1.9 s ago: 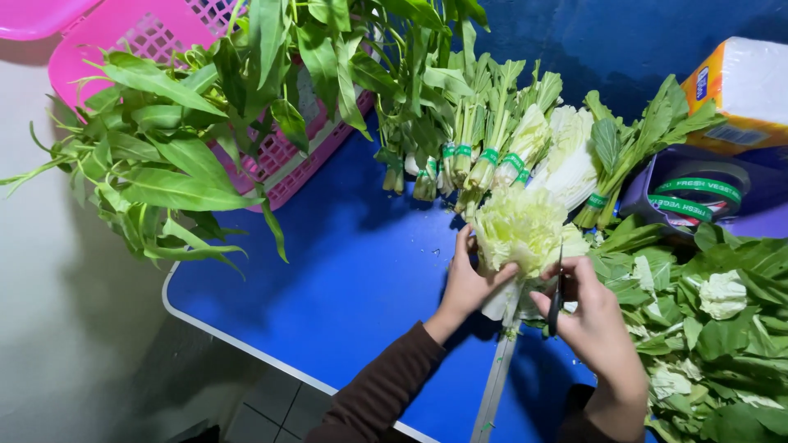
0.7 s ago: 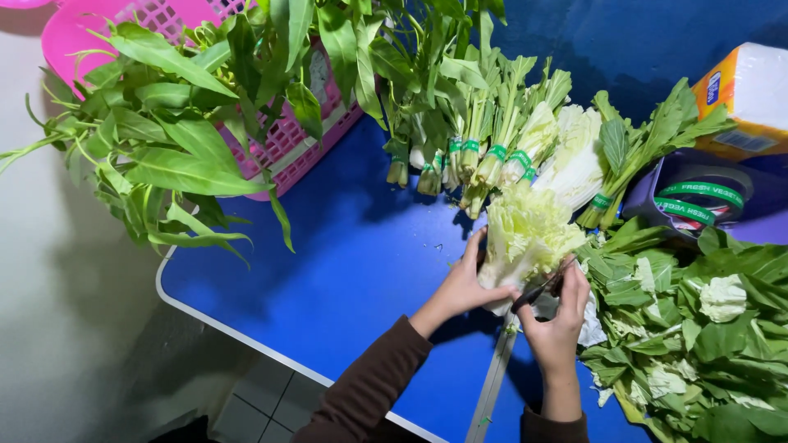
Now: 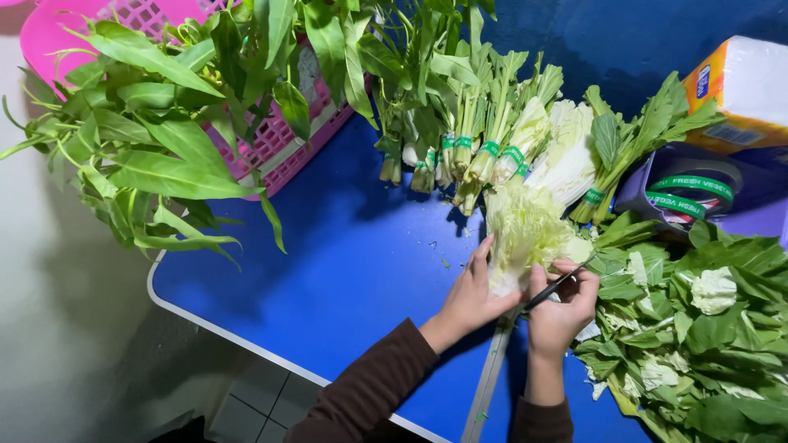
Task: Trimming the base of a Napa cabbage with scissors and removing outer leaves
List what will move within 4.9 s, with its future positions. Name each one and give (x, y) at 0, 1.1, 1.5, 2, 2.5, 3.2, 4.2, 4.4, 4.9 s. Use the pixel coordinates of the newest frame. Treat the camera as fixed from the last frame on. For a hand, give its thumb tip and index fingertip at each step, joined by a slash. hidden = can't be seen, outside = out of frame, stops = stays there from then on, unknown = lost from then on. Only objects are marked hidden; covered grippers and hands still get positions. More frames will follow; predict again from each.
pale green napa cabbage: (526, 240) (530, 236) (532, 237) (529, 240) (529, 236) (527, 235) (522, 240) (509, 234) (503, 235)
black-handled scissors: (554, 285) (541, 290) (546, 287) (553, 286) (544, 285) (537, 277) (569, 297) (557, 301) (543, 291)
left hand: (524, 295)/(494, 231) (514, 291)/(514, 267) (528, 261)/(504, 245) (511, 253)/(507, 248) (517, 255)/(507, 253) (508, 241)/(501, 234) (505, 267)/(486, 224) (498, 265)/(475, 223) (485, 258)/(475, 224)
right hand: (535, 265)/(562, 270) (527, 272)/(542, 274) (530, 270)/(548, 267) (536, 270)/(557, 267) (519, 285)/(565, 250) (520, 282)/(548, 253) (544, 294)/(592, 272) (530, 300)/(573, 270) (527, 295)/(548, 264)

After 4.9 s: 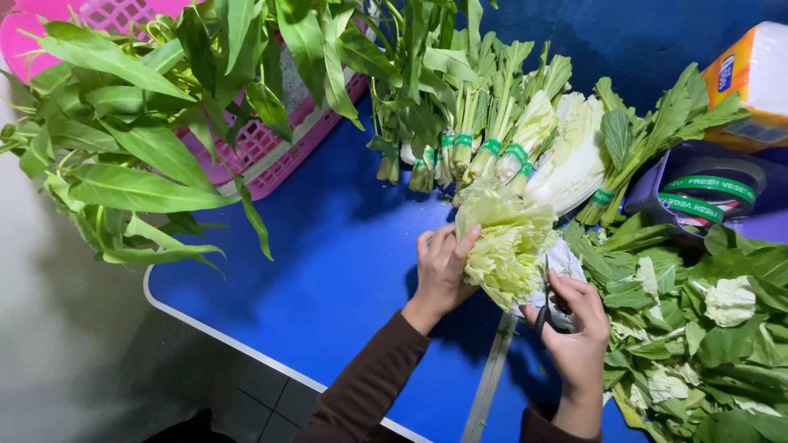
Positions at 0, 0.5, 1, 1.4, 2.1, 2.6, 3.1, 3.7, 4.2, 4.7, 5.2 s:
left hand: (484, 266)/(473, 232) (465, 245)/(473, 223) (467, 246)/(476, 223) (462, 249)/(478, 225) (459, 248)/(476, 224) (458, 248)/(475, 223) (466, 253)/(475, 223) (461, 252)/(475, 223) (467, 257)/(478, 225) stops
right hand: (528, 306)/(552, 274) (527, 316)/(564, 286) (530, 307)/(548, 284) (540, 307)/(546, 285) (536, 309)/(544, 286) (533, 310)/(543, 288) (534, 311)/(547, 287) (533, 311)/(548, 288) (535, 310)/(547, 286) (534, 312)/(542, 289) (529, 319)/(543, 295)

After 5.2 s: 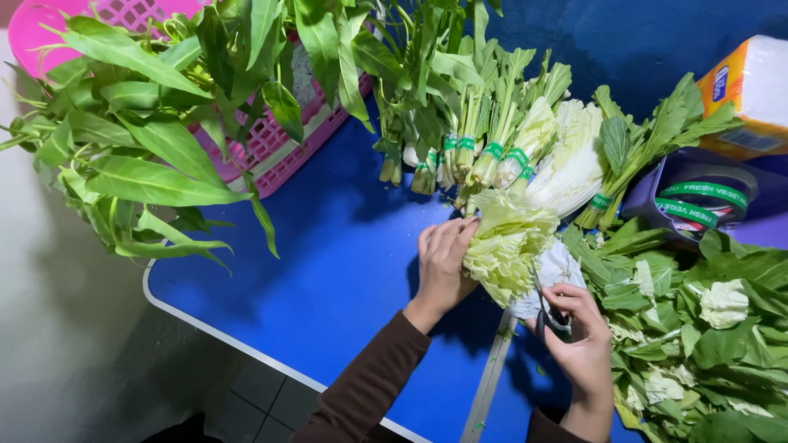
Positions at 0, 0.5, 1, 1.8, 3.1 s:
left hand: (471, 252)/(477, 224) (489, 264)/(476, 222) (470, 248)/(477, 222) stops

